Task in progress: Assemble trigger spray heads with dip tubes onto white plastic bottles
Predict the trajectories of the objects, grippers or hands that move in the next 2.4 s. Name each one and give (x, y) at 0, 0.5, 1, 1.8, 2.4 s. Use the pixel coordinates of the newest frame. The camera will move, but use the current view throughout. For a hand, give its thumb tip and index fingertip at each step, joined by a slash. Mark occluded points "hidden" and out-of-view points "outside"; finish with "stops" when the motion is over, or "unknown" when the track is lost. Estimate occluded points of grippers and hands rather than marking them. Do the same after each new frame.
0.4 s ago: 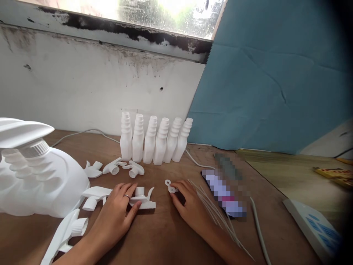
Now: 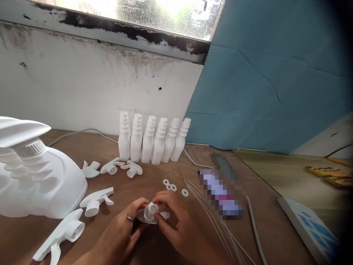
white trigger spray head: (150, 214) (149, 217) (146, 219) stops
left hand: (142, 221)/(147, 204) (143, 224)/(151, 211) (143, 225)/(154, 214) (143, 225)/(154, 218) (143, 226)/(150, 225)
right hand: (160, 214)/(155, 207) (156, 222)/(149, 215) (151, 224)/(146, 221) (153, 224)/(149, 223) (154, 229)/(140, 217)

